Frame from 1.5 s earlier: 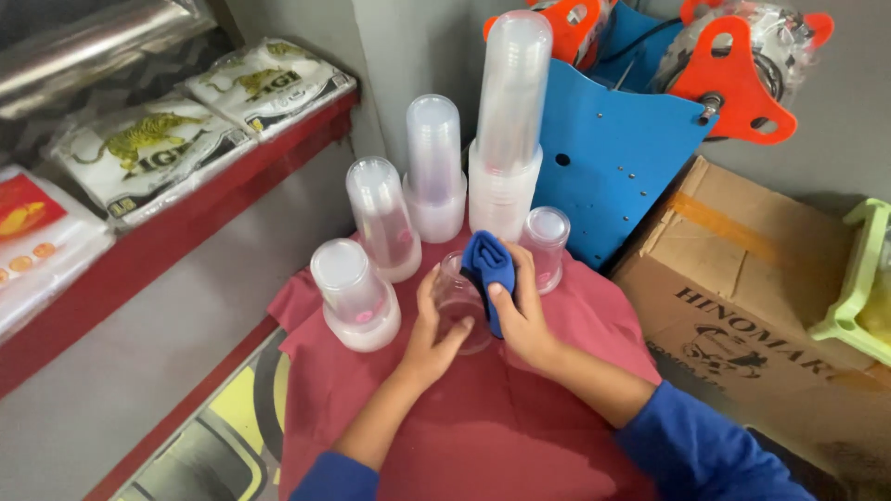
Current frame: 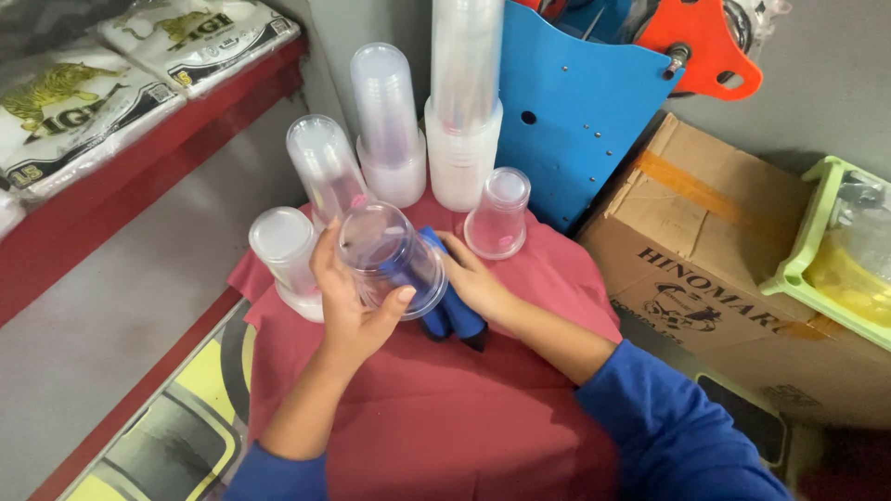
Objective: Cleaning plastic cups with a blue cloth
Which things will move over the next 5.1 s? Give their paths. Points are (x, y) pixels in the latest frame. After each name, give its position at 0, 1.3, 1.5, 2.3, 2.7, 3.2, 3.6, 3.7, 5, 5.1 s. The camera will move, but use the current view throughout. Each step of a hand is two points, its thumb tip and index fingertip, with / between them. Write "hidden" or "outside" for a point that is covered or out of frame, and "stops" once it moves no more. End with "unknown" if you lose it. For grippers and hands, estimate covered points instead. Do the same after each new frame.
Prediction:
blue cloth: (448, 303) (468, 304) stops
clear plastic cup: (391, 260) (492, 153) (519, 169) (501, 195) (491, 208) (493, 215) stops
left hand: (413, 289)/(329, 223) (480, 180)/(452, 114) (498, 187)/(474, 115) (485, 235)/(466, 190) (475, 259)/(451, 193) (479, 262)/(452, 190) (480, 263)/(463, 199) (483, 263)/(465, 203) (487, 263)/(465, 225) (486, 263)/(466, 226)
right hand: (425, 251)/(421, 230) (538, 210)/(540, 167) (513, 222)/(537, 143) (489, 230)/(525, 177) (499, 233)/(519, 178) (498, 245)/(511, 191) stops

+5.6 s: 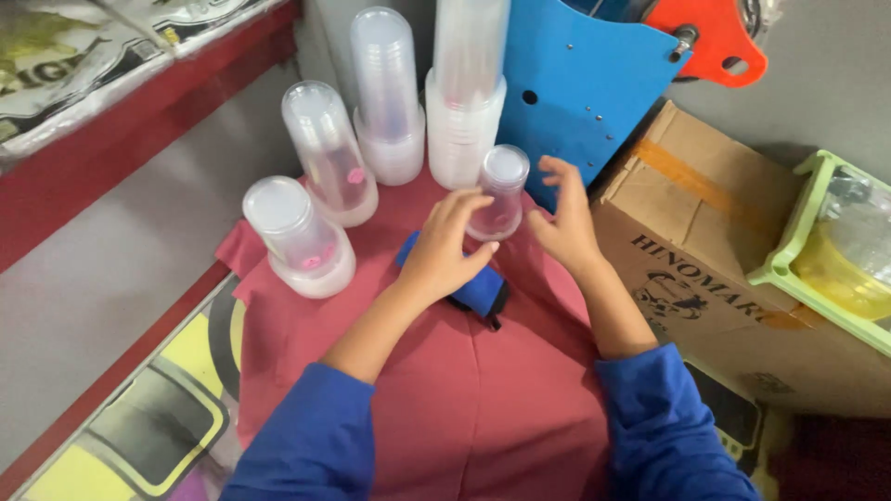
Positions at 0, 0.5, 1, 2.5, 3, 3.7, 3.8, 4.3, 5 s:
clear plastic cup with pink sticker: (291, 225) (291, 225) (292, 237) (279, 247) (289, 246) (293, 243) (288, 238) (230, 172) (413, 213)
short stack of clear plastic cups: (302, 241) (302, 241) (309, 257) (308, 259) (309, 263) (308, 264) (306, 263) (299, 239) (281, 245)
left hand: (491, 248)/(489, 198) (310, 279)/(216, 238) (337, 285)/(274, 229) (339, 278)/(276, 231) (339, 279)/(271, 228) (338, 277)/(274, 227) (338, 277)/(271, 228) (325, 277)/(248, 228) (376, 277)/(379, 270)
right hand: (535, 211)/(545, 159) (376, 244)/(363, 205) (255, 241)/(242, 196) (268, 243)/(236, 216) (246, 246)/(247, 206) (240, 223)/(252, 197) (230, 220)/(238, 188) (168, 131)/(179, 75) (421, 148)/(428, 130)

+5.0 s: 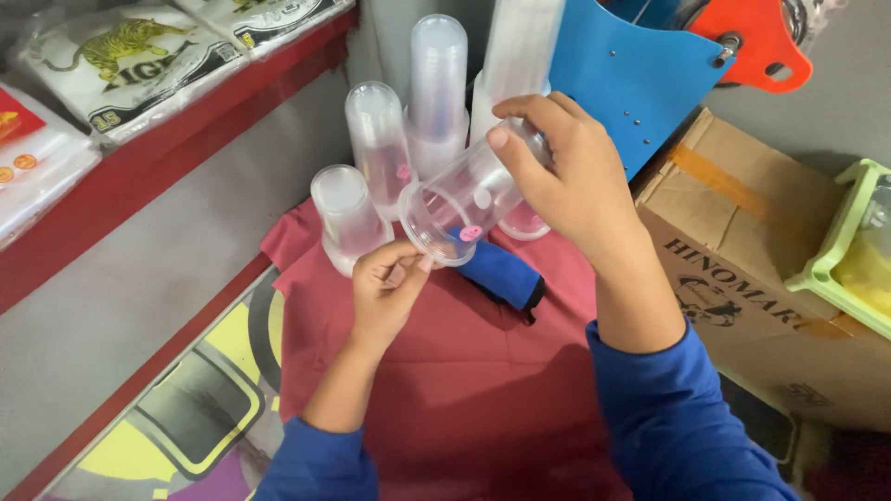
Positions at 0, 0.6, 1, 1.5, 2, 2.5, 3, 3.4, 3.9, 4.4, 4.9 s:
clear plastic cup with pink sticker: (471, 195) (444, 201) (480, 238) (473, 245) (467, 240) (466, 242) (487, 247) (548, 204) (555, 193) (547, 193) (467, 210)
clear plastic cup: hidden hidden hidden hidden hidden hidden (444, 268) (459, 253) (469, 241) (466, 242) (418, 244)
left hand: (429, 257)/(432, 251) (419, 260)/(420, 233) (426, 273)/(436, 255) (419, 276)/(429, 265) (420, 269)/(420, 259) (418, 279)/(420, 259) (398, 267)/(404, 262) (405, 258)/(416, 264) (416, 256)/(434, 251) (420, 255)/(424, 229) (430, 275)/(396, 234)
right hand: (494, 128)/(493, 116) (452, 216)/(471, 125) (496, 249)/(499, 188) (501, 246)/(490, 201) (494, 211)/(483, 179) (494, 206)/(484, 179) (551, 228)/(535, 184) (632, 166)/(586, 137) (635, 151)/(592, 130) (622, 152)/(588, 127) (499, 197)/(505, 151)

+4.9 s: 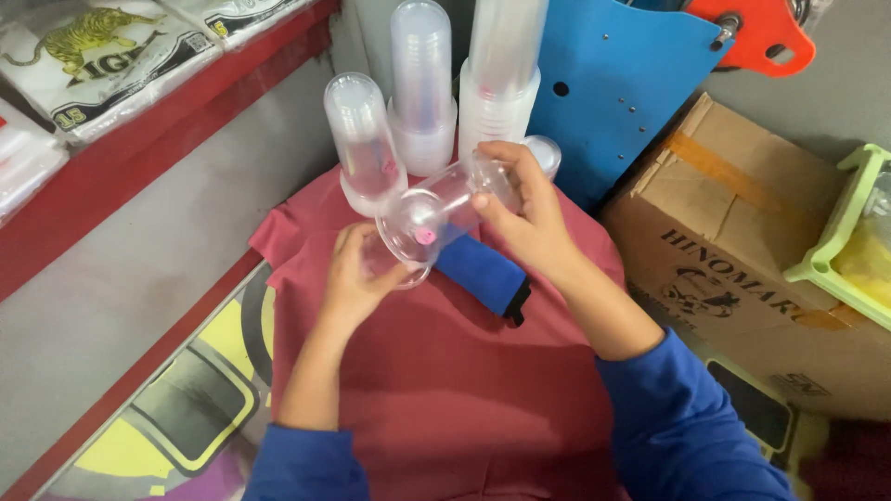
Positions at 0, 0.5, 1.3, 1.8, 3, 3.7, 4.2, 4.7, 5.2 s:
blue cloth: (480, 274) (480, 274) (480, 274) (509, 282) (482, 204) (494, 210) (464, 220) (455, 223) (456, 230)
clear plastic cup with pink sticker: (448, 206) (463, 187) (455, 234) (445, 220) (438, 237) (454, 248) (449, 257) (447, 261) (445, 268)
clear plastic cup: (401, 241) (366, 235) stops
left hand: (416, 272)/(381, 230) (364, 264)/(343, 224) (407, 271)/(360, 219) (457, 216)/(425, 166) (433, 225)/(408, 190) (462, 258)/(426, 195) (471, 264)/(442, 212) stops
right hand: (481, 192)/(487, 143) (527, 154)/(513, 130) (468, 217)/(475, 159) (464, 242)/(455, 222) (474, 222)/(484, 163) (497, 221)/(487, 172) (456, 241)/(446, 205) (442, 245)/(441, 207) (436, 254)/(433, 216)

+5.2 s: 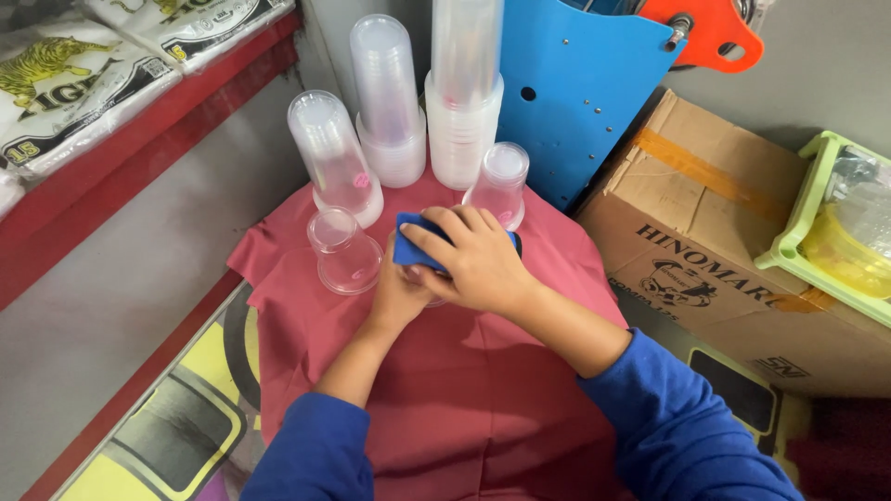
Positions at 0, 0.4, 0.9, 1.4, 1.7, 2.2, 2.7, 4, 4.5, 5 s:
blue cloth: (425, 241) (453, 235) (454, 233) (435, 226) (442, 223) (429, 255) (462, 229) (458, 236) (427, 253) (435, 231)
left hand: (449, 273)/(417, 227) (451, 272)/(415, 217) (397, 245)/(413, 229) (400, 244)/(409, 222) (400, 242)/(404, 214) (384, 238)/(388, 206) (421, 247)/(409, 215) (457, 291)/(411, 222) (448, 271)/(421, 226) (450, 273)/(424, 235)
right hand: (411, 264)/(406, 226) (442, 221)/(433, 191) (440, 230)/(437, 184) (429, 248)/(436, 191) (436, 248)/(439, 195) (431, 287)/(414, 244) (456, 226)/(456, 179) (459, 248)/(452, 201) (423, 271)/(413, 241) (423, 258)/(430, 221)

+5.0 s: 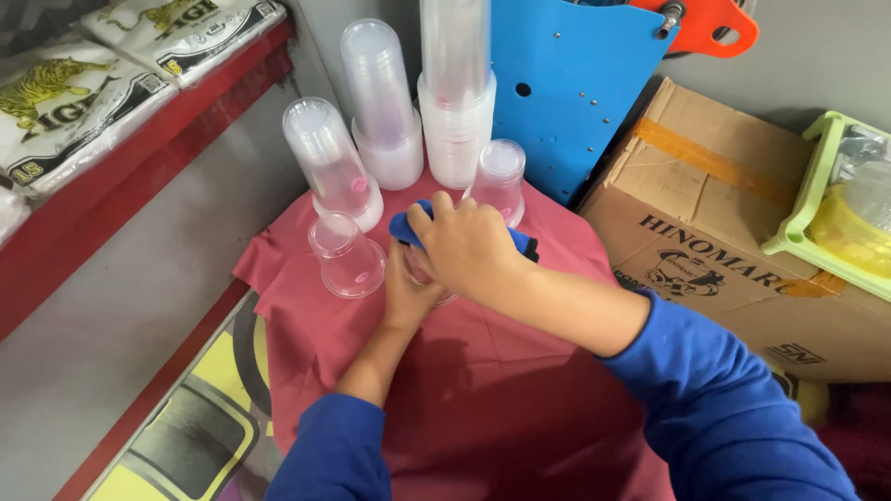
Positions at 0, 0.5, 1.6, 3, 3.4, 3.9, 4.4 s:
blue cloth: (432, 228) (433, 246) (564, 300) (562, 300) (560, 300) (519, 278) (287, 194)
clear plastic cup with pink sticker: (425, 273) (430, 275) (486, 144) (494, 189) stops
short stack of clear plastic cups: hidden hidden hidden (349, 244) (349, 244) (349, 244) (322, 259)
left hand: (448, 270)/(421, 233) (454, 269)/(416, 226) (530, 143)/(467, 97) (533, 181)/(486, 136) (541, 177)/(504, 138) (379, 244)/(328, 230) (348, 285)/(291, 227)
right hand: (420, 256)/(425, 218) (432, 271)/(421, 225) (551, 298)/(537, 269) (547, 293)/(532, 267) (549, 295)/(534, 268) (513, 294)/(483, 255) (280, 246)/(252, 159)

